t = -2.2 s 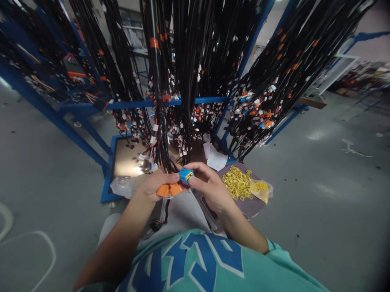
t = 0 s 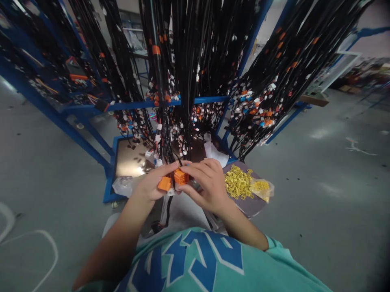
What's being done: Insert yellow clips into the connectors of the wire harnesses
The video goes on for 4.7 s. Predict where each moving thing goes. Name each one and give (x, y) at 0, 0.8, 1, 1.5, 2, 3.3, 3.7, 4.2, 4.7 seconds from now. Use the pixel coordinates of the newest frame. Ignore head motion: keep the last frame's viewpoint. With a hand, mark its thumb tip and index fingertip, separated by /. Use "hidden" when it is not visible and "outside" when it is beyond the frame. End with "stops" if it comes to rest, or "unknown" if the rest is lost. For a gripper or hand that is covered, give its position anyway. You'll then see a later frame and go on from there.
black wire harness with orange and blue connectors: (174, 179) (191, 170) (192, 171) (193, 171) (189, 174) (183, 176) (183, 175) (184, 177) (182, 181)
left hand: (183, 163)/(182, 170) (189, 169)/(198, 162) (189, 169)/(198, 161) (194, 167)/(198, 162) (187, 170)/(197, 163) (184, 171)/(198, 167) (185, 171)/(197, 166) (186, 176)/(194, 172) (185, 179)/(194, 174)
right hand: (176, 187)/(176, 171) (251, 181)/(249, 178) (258, 200)/(256, 197) (252, 193)/(252, 195) (243, 175)/(238, 174) (200, 178)/(192, 176) (196, 175)/(188, 174) (191, 174)/(185, 169) (186, 179)/(185, 176)

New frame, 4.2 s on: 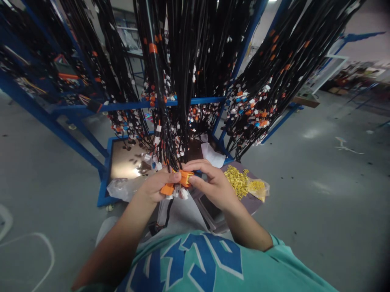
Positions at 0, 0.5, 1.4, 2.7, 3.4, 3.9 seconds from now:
black wire harness with orange and blue connectors: (181, 180) (178, 184) (178, 186) (180, 183) (180, 171) (188, 174)
small yellow clip: (190, 178) (188, 181) (185, 186) hidden hidden hidden
left hand: (182, 179)/(191, 175) (181, 182)/(191, 177) (177, 181)/(182, 183) unknown
right hand: (187, 177)/(182, 172) (182, 183)/(182, 179) (184, 182)/(177, 178) (183, 186)/(179, 175) (180, 183)/(176, 174) (192, 171)/(185, 168)

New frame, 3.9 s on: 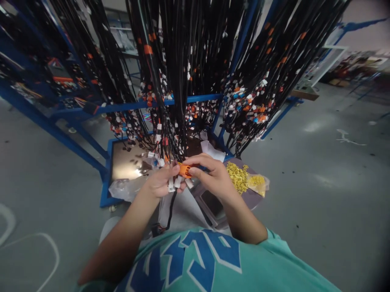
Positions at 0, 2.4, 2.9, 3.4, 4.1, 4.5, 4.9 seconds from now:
black wire harness with orange and blue connectors: (183, 172) hidden (187, 162) (192, 165) (187, 170) stops
small yellow clip: hidden hidden hidden (217, 154) (198, 162) (193, 165) (192, 166)

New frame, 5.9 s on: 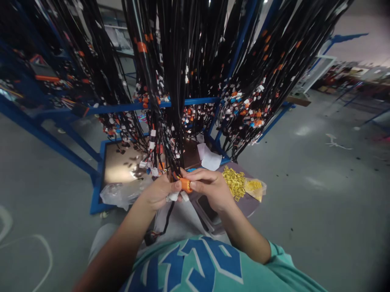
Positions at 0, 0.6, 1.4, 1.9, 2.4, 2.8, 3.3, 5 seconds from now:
black wire harness with orange and blue connectors: (185, 185) (185, 182) (177, 180) (172, 184) (197, 177) (195, 178) (196, 177) hidden
black wire harness with white and blue connectors: hidden hidden (137, 170) (137, 170) (102, 192) (70, 217) (71, 218) (80, 214)
left hand: (184, 184)/(187, 179) (182, 181)/(186, 178) (170, 168)/(183, 175) (165, 176)/(172, 179) (172, 181)/(179, 181) (155, 201)/(164, 188) (156, 224)/(162, 189) (124, 214)/(107, 168)
right hand: (189, 185)/(189, 178) (190, 179)/(187, 175) (199, 168)/(196, 165) (180, 168)/(177, 165) (127, 150)/(122, 164) (117, 147)/(102, 164) (129, 150)/(101, 158) unknown

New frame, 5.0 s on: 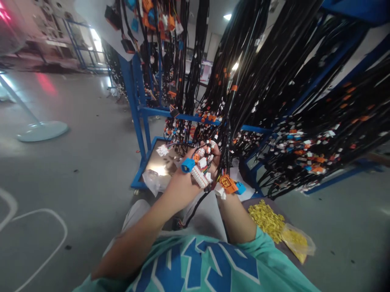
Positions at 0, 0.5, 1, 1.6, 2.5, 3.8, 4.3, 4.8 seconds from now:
black wire harness with orange and blue connectors: hidden hidden (196, 176) (185, 155) (204, 151) stops
black wire harness with white and blue connectors: (199, 165) (187, 163) (186, 150) (185, 140) hidden hidden hidden hidden
left hand: (209, 179)/(207, 148) (199, 172)/(193, 159) (186, 170)/(185, 177) (161, 163)/(159, 161) (145, 170)/(144, 170) (173, 88)/(172, 95) (238, 33)/(232, 42) (268, 29)/(248, 35)

